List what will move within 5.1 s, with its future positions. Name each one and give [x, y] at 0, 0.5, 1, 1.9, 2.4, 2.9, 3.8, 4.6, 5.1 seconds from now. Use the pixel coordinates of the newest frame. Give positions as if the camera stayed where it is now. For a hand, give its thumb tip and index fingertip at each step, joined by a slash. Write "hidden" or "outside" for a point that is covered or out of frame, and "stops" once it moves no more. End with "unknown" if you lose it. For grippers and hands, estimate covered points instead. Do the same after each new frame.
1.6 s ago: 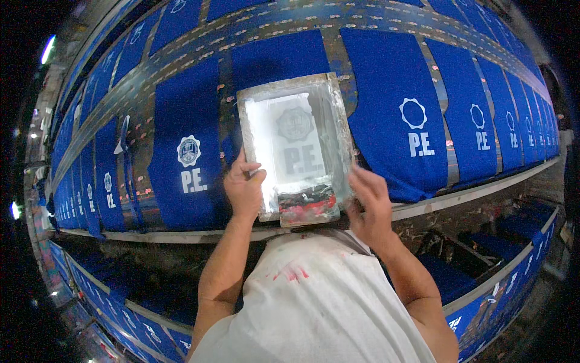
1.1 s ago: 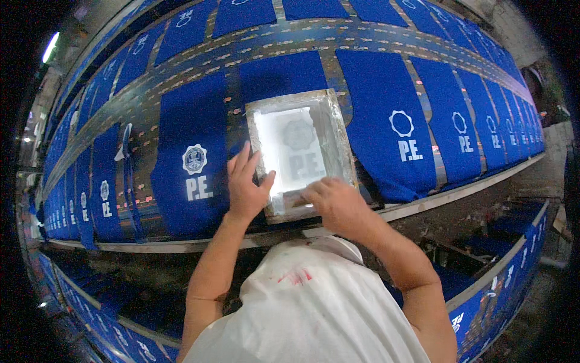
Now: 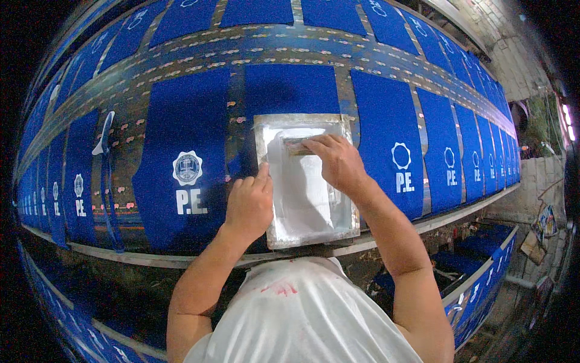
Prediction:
squeegee with red-taped handle: [304, 146] [308, 149] [313, 233] [303, 156] [306, 154] [313, 220] [309, 228] [307, 173] [310, 230]
left hand: [265, 197]/[267, 179] [264, 198]/[265, 179] [249, 167]/[257, 150] [250, 173]/[258, 156] [246, 174]/[257, 155] [248, 169]/[259, 150] [245, 177]/[253, 156] [248, 176]/[257, 154] [260, 181]/[254, 159]
right hand: [322, 155]/[306, 142] [326, 154]/[308, 144] [326, 243]/[312, 231] [323, 161]/[306, 151] [322, 158]/[305, 151] [332, 227]/[312, 219] [326, 237]/[310, 229] [327, 180]/[306, 171] [320, 245]/[308, 230]

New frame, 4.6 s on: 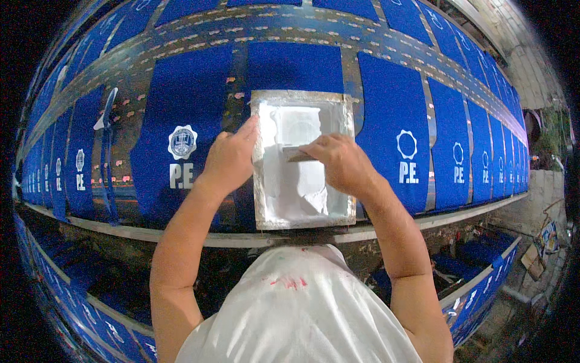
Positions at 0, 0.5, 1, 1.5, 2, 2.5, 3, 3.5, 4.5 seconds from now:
wooden screen printing frame: [304, 159] [302, 159] [302, 157] [329, 141] [406, 158] [400, 160] [398, 160] [397, 161] [403, 162]
squeegee with red-taped handle: [305, 153] [304, 214] [408, 210] [408, 210] [408, 210] [408, 210] [408, 210] [406, 211] [406, 185]
left hand: [243, 153]/[254, 130] [255, 158]/[251, 136] [259, 173]/[264, 160] [265, 162]/[259, 139] [374, 168]/[377, 157] [371, 172]/[373, 165] [370, 174]/[371, 167] [362, 160]/[366, 141] [367, 157]/[376, 145]
right hand: [325, 161]/[303, 150] [312, 229]/[301, 212] [353, 196]/[367, 175] [378, 198]/[379, 165] [435, 195]/[432, 176] [428, 197]/[427, 179] [427, 199]/[427, 180] [414, 229]/[415, 212] [414, 192]/[409, 181]

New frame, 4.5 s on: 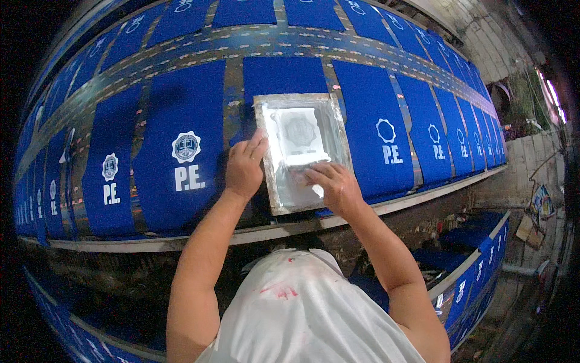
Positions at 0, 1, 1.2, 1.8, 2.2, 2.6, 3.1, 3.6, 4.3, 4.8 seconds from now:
squeegee with red-taped handle: [313, 176] [302, 132] [308, 177] [316, 200] [302, 148] [302, 123] [309, 191] [303, 160] [291, 111] [292, 180]
left hand: [259, 155]/[265, 141] [255, 157]/[262, 144] [255, 156]/[263, 143] [256, 155]/[263, 141] [255, 156]/[262, 143] [255, 158]/[261, 144] [256, 158]/[261, 144] [253, 157]/[259, 144] [250, 157]/[257, 144] [248, 157]/[254, 144]
right hand: [321, 182]/[308, 170] [316, 131]/[298, 129] [323, 176]/[305, 175] [331, 204]/[316, 192] [319, 152]/[303, 141] [315, 122]/[298, 117] [336, 183]/[315, 182] [323, 158]/[304, 154] [314, 112]/[298, 105] [318, 171]/[304, 161]

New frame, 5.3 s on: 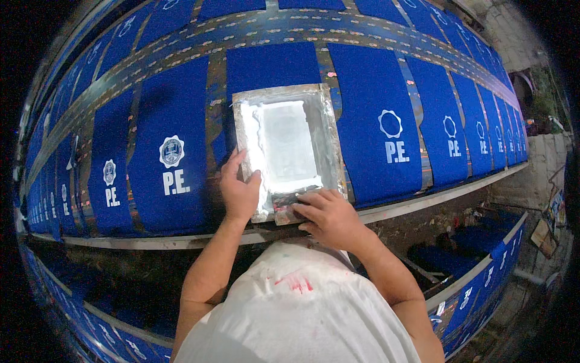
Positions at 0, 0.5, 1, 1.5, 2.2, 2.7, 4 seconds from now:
wooden screen printing frame: [289, 152] [291, 147] [329, 134] [385, 141] [383, 142] [375, 142] [391, 142]
squeegee with red-taped handle: [297, 208] [304, 202] [304, 202] [304, 202] [304, 202] [347, 199] [362, 135]
left hand: [255, 172]/[245, 150] [254, 179]/[257, 172] [284, 165]/[284, 153] [357, 161]/[358, 155] [354, 161]/[354, 157] [351, 161]/[347, 147] [360, 157]/[356, 141]
right hand: [307, 224]/[296, 204] [340, 183]/[343, 165] [376, 179]/[376, 154] [418, 174]/[417, 156] [417, 175]/[416, 157] [409, 202]/[406, 189] [399, 142]/[389, 128]

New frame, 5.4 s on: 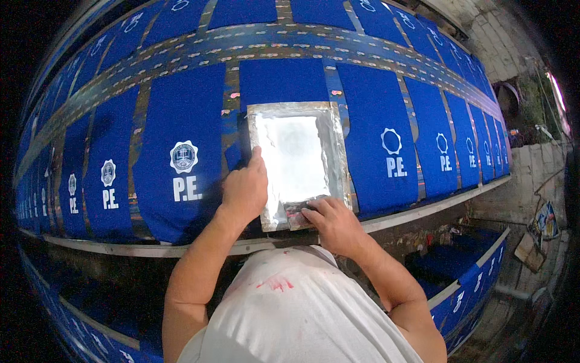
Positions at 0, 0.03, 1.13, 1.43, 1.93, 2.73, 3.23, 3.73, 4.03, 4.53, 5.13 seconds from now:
wooden screen printing frame: [298, 165] [299, 165] [299, 161] [300, 161] [300, 161] [298, 162] [296, 162] [298, 162] [299, 161] [301, 159] [349, 146]
squeegee with red-taped handle: [306, 214] [306, 214] [295, 126] [308, 155] [303, 166] [302, 196] [292, 137] [294, 205] [298, 205] [301, 198] [301, 198]
left hand: [258, 180]/[256, 159] [258, 180]/[255, 160] [261, 181]/[258, 163] [260, 181]/[256, 163] [258, 178]/[255, 160] [258, 178]/[256, 160] [256, 180]/[256, 163] [255, 175]/[256, 160] [262, 177]/[253, 153] [264, 182]/[270, 175] [307, 168]/[309, 158]
right hand: [320, 222]/[305, 208] [321, 225]/[305, 210] [313, 122]/[298, 112] [316, 152]/[299, 144] [326, 164]/[306, 164] [327, 195]/[309, 188] [316, 131]/[295, 122] [317, 212]/[300, 199] [313, 229]/[303, 212] [348, 190]/[356, 170] [386, 184]/[387, 162]

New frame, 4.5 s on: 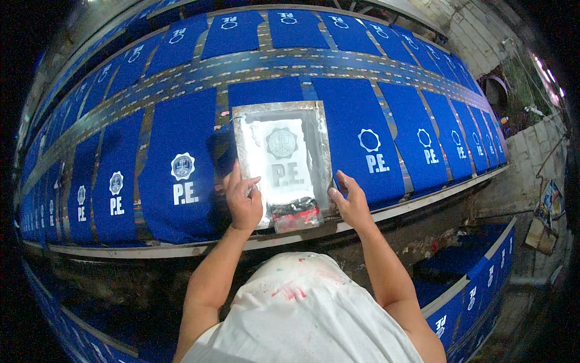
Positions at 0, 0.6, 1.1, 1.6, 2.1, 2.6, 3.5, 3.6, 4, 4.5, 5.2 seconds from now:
wooden screen printing frame: [284, 164] [327, 149] [364, 156] [366, 156] [361, 158] [372, 154] stops
squeegee with red-taped handle: [296, 216] [296, 216] [296, 216] [296, 216] [328, 213] [363, 205] [342, 160] [344, 165] [324, 141] [353, 204] [332, 141]
left hand: [253, 188]/[257, 180] [290, 172]/[291, 162] [340, 175]/[337, 165] [339, 175]/[339, 170] [339, 175]/[334, 161] [349, 170]/[345, 158] [345, 171]/[342, 157] [345, 172]/[342, 162] [344, 172]/[342, 162] [345, 168]/[344, 159] [342, 166]/[337, 142]
right hand: [330, 190]/[337, 171] [367, 180]/[367, 162] [398, 180]/[396, 166] [400, 180]/[398, 165] [396, 198]/[388, 187] [401, 196]/[389, 186] [381, 149]/[369, 141] [382, 152]/[372, 143] [372, 128]/[358, 122] [397, 180]/[384, 174] [381, 126]/[369, 119]

